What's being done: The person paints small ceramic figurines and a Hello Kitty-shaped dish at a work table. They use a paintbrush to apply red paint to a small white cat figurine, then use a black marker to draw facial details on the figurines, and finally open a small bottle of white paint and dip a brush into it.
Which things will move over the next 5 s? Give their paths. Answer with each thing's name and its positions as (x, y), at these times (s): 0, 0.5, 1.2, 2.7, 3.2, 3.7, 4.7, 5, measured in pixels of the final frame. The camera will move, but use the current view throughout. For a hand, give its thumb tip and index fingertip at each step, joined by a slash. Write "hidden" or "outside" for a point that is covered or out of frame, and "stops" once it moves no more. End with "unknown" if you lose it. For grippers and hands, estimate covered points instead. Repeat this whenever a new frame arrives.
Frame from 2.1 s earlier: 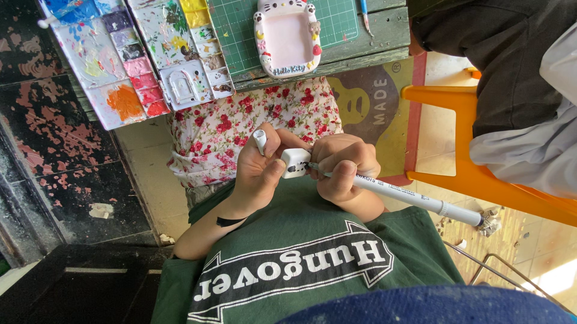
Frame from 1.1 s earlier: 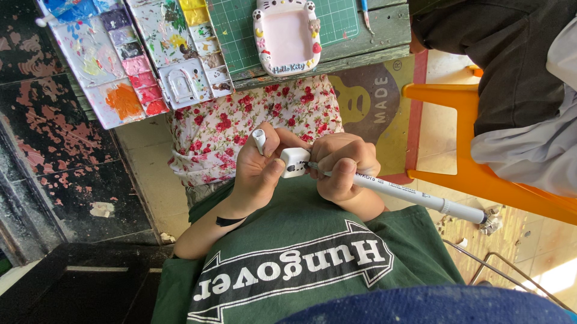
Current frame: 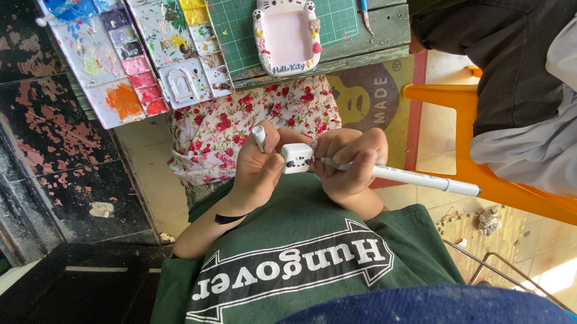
white-barreled black marker: (398, 176) (385, 188) (392, 189) stops
white marker cap: (259, 137) (247, 136) (237, 163) (240, 168) stops
left hand: (278, 156)/(271, 151) (284, 158)/(263, 146) (302, 175)/(259, 161) (303, 179)/(262, 165) stops
right hand: (370, 155)/(348, 156) (370, 167)/(357, 155) (354, 168)/(336, 162) stops

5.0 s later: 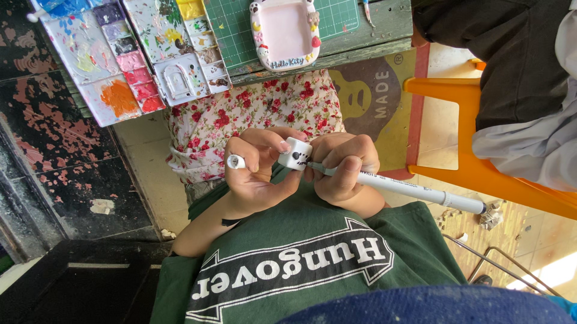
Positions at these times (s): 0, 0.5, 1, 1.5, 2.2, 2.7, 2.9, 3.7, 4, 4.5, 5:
white cube figurine with black-eared face: (295, 154) (295, 153) (284, 156) (292, 165) (294, 167) (295, 168) (295, 168) (293, 168) (294, 168) (287, 158) (284, 159)
white-barreled black marker: (397, 186) (397, 182) (398, 192) (396, 199) (396, 199) (398, 196) (398, 198) (397, 196) (399, 194) (400, 176) (396, 183)
white marker cap: (236, 161) (236, 158) (239, 143) (243, 147) (245, 149) (247, 150) (247, 150) (246, 150) (247, 150) (249, 138) (250, 136)
left hand: (302, 172)/(260, 159) (299, 172)/(259, 157) (271, 160)/(259, 149) (284, 173)/(263, 153) (286, 179)/(264, 155) (288, 180)/(266, 157) (289, 181)/(266, 156) (287, 180)/(265, 156) (287, 179)/(265, 156) (269, 156)/(264, 147) (265, 158)/(264, 144)
right hand: (354, 164)/(338, 159) (365, 164)/(343, 160) (367, 176)/(344, 161) (345, 176)/(334, 167) (345, 177)/(334, 168) (352, 178)/(337, 169) (348, 177)/(335, 171) (350, 175)/(335, 168) (357, 176)/(336, 168) (378, 159)/(358, 151) (338, 166)/(329, 161)

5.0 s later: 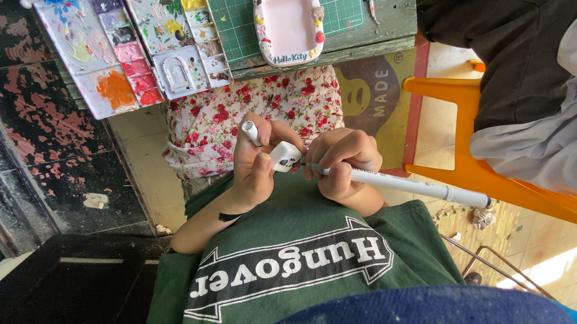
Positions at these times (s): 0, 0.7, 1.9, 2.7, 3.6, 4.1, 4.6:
left hand: (266, 155)/(265, 141) (274, 165)/(264, 144) (276, 166)/(264, 144) (271, 159)/(265, 144) (278, 159)/(264, 145) stops
right hand: (341, 164)/(331, 159) (331, 159)/(327, 160) (330, 158)/(327, 160) (345, 156)/(336, 159) (338, 159)/(334, 155) (335, 153)/(331, 152) (335, 152)/(331, 152)

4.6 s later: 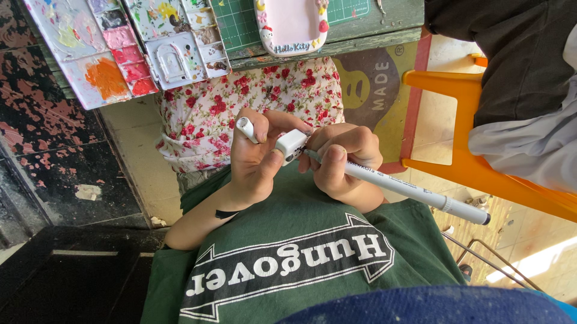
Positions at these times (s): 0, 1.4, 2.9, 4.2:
white cube figurine with black-eared face: (291, 145) (290, 145) (242, 68) (278, 141)
white-barreled black marker: (397, 185) (397, 184) (349, 117) (375, 164)
white marker cap: (246, 128) (245, 128) (202, 70) (224, 180)
left hand: (280, 151)/(264, 137) (279, 151)/(263, 137) (226, 71)/(222, 73) (290, 146)/(244, 155)
right hand: (337, 148)/(333, 147) (338, 146)/(334, 145) (332, 76)/(316, 67) (329, 145)/(323, 141)

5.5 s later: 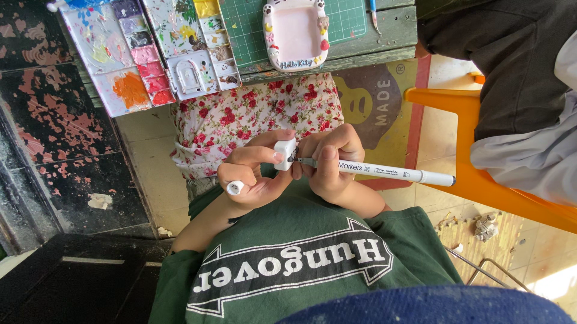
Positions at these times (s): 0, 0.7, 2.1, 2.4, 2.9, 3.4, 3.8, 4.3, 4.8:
white cube figurine with black-eared face: (285, 154) (272, 121) (178, 62) (209, 73) (247, 95) (267, 100) (338, 21) outside outside
white-barreled black marker: (375, 170) (383, 158) (397, 117) (369, 141) (300, 145) (302, 147) (345, 78) (349, 38) (377, 57)
white marker cap: (235, 187) (220, 129) (146, 70) (173, 78) (204, 97) (229, 104) (221, 67) outside outside
left hand: (296, 160)/(253, 167) (267, 135)/(239, 131) (159, 69)/(165, 58) (191, 77)/(191, 69) (234, 103)/(222, 101) (256, 112)/(246, 105) (253, 74)/(247, 64) (266, 5)/outside outside
right hand: (329, 149)/(325, 152) (361, 128)/(351, 132) (372, 74)/(370, 80) (357, 91)/(342, 91) (270, 117)/(300, 103) (273, 114)/(307, 109) (331, 43)/(364, 40) (342, 6)/outside (383, 11)/(393, 19)

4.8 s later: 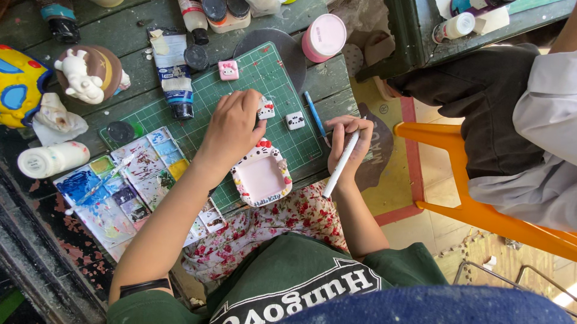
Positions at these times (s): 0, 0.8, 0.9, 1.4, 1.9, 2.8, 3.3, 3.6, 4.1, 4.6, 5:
white cube figurine with black-eared face: (295, 120) (295, 120) (295, 122) (305, 126) (304, 131) (294, 127) stops
white-barreled black marker: (342, 163) (305, 158) (305, 158) (317, 163) (320, 168) (383, 187) (348, 221) (336, 210) (349, 207) (388, 215) (387, 102)
white marker cap: (227, 133) (253, 111) (254, 111) (255, 117) (251, 104) (241, 205) (270, 217) (277, 222) hidden hidden hidden
left hand: (264, 118)/(258, 104) (261, 120)/(254, 107) (262, 121)/(255, 108) (267, 125)/(259, 112) (265, 119)/(259, 100) (242, 208)/(228, 199) (272, 218)/(267, 211) (280, 223)/(276, 218) (292, 207)/(294, 201) (337, 210)/(341, 204) (222, 74)/(217, 51)
right hand: (338, 123)/(348, 129) (295, 136)/(316, 126) (295, 136)/(313, 124) (302, 135)/(330, 133) (300, 140)/(330, 137) (365, 172)/(350, 154) (308, 205)/(310, 205) (295, 206)/(285, 203) (313, 190)/(297, 182) (353, 195)/(345, 191) (367, 119)/(370, 135)

